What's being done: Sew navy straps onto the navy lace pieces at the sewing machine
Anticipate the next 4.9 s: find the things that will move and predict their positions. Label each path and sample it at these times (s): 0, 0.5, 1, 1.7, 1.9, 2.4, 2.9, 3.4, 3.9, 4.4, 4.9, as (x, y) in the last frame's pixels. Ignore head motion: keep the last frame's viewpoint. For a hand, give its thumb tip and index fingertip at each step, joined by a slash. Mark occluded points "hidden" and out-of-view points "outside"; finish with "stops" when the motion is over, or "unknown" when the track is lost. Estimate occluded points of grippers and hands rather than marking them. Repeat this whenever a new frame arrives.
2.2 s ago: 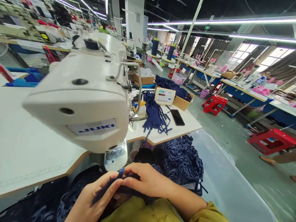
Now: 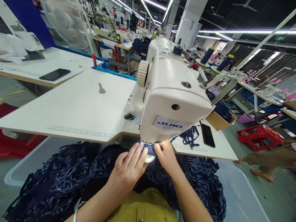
navy lace garment piece: (149, 162) (151, 162) (161, 170) (155, 174) (156, 174) (155, 171) (152, 166) (157, 167) (151, 172) (154, 171) (154, 170)
navy strap: hidden hidden hidden hidden hidden hidden hidden (174, 139) (180, 148) (175, 140) (172, 142)
left hand: (147, 161)/(149, 148) (147, 161)/(149, 148) (142, 164)/(144, 156) (142, 167)/(154, 157) (141, 164)/(154, 155) (140, 161)/(154, 152) (133, 160)/(149, 149) (137, 161)/(154, 150) (141, 168)/(150, 162) (149, 165)/(153, 157) (145, 168)/(154, 160)
right hand: (157, 143)/(154, 149) (159, 150)/(158, 152) (174, 159)/(172, 161) (157, 146)/(157, 147) (158, 143)/(158, 144) (158, 142)/(158, 143) (161, 139)/(159, 140) (176, 132)/(178, 134) (182, 138)/(180, 143) (165, 143)/(166, 142) (161, 145)/(161, 145)

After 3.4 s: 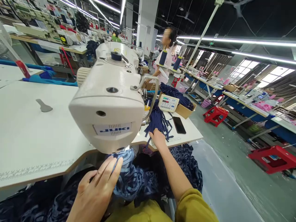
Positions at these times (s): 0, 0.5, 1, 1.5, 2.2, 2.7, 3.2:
navy lace garment piece: (129, 176) (124, 184) (127, 181) (128, 180) (128, 178) (130, 177) (133, 172)
navy strap: (150, 139) (153, 147) (144, 142) (143, 145) (142, 150) (142, 150) hidden
left hand: (105, 180)/(123, 160) (111, 185)/(122, 174) (119, 178)/(125, 167) (117, 182)/(125, 170) (114, 184)/(127, 170) (115, 183)/(128, 168) (124, 174)/(129, 160)
right hand: (150, 133)/(153, 134) (152, 136)/(152, 142) (134, 148)/(136, 147) (132, 151)/(133, 151) (128, 152)/(130, 154) (128, 152)/(129, 154) (128, 146)/(125, 150)

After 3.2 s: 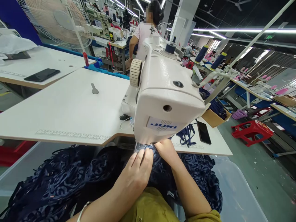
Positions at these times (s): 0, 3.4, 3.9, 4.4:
navy lace garment piece: (156, 165) (155, 162) (141, 165) (119, 177)
right hand: (153, 138)/(151, 142) (147, 134)/(142, 132) (157, 131)/(152, 134) (236, 147)/(227, 146)

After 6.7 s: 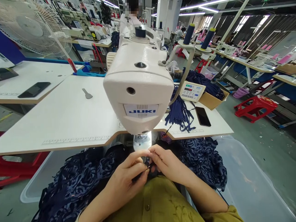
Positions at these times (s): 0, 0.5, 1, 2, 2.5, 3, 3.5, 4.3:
navy lace garment piece: (150, 170) (150, 169) (149, 168) (149, 172) (146, 166) (145, 157) (150, 157) (147, 162)
navy strap: (149, 164) (149, 150) (157, 150) (163, 156) (149, 141) (149, 138) (148, 139) (155, 144)
left hand: (143, 168)/(146, 175) (143, 162)/(141, 164) (150, 164)/(149, 166) (145, 167)/(151, 163) (140, 157)/(141, 150) (139, 164)/(148, 158) (142, 158)/(149, 149) (145, 152)/(144, 144)
right hand: (151, 155)/(146, 158) (156, 149)/(154, 149) (155, 153)/(153, 155) (152, 158)/(153, 161) (147, 148)/(145, 148) (146, 142)/(151, 139) (150, 135)/(150, 136) (149, 150)/(148, 149)

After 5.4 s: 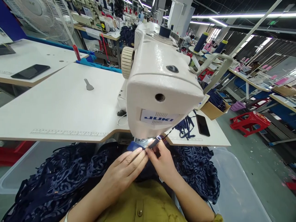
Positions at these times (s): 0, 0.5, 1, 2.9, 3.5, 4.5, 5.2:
navy lace garment piece: (146, 166) (150, 164) (151, 163) (169, 169) (152, 187) (143, 170) (148, 165)
left hand: (139, 169)/(149, 159) (143, 157)/(149, 147) (146, 156)/(150, 147) (146, 187)/(148, 184) (147, 181)/(146, 187) (136, 156)/(136, 154) (137, 153)/(147, 145)
right hand: (149, 150)/(149, 148) (151, 134)/(150, 135) (149, 132)/(146, 134) unknown

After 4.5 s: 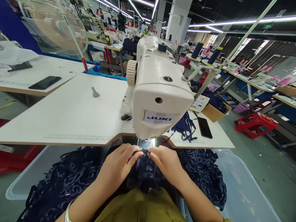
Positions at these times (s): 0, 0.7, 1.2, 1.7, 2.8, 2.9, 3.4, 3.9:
navy lace garment piece: (147, 170) (152, 165) (153, 163) stops
left hand: (140, 156)/(140, 155) (141, 154)/(150, 147) (142, 153)/(150, 145) (142, 153)/(149, 145) (151, 158)/(151, 145) (152, 158)/(151, 145) (143, 159)/(152, 149) (143, 157)/(151, 146)
right hand: (150, 156)/(145, 156) (155, 138)/(153, 137) (155, 136)/(153, 137) (156, 136)/(152, 137) (155, 136)/(153, 138) (156, 136)/(153, 138) stops

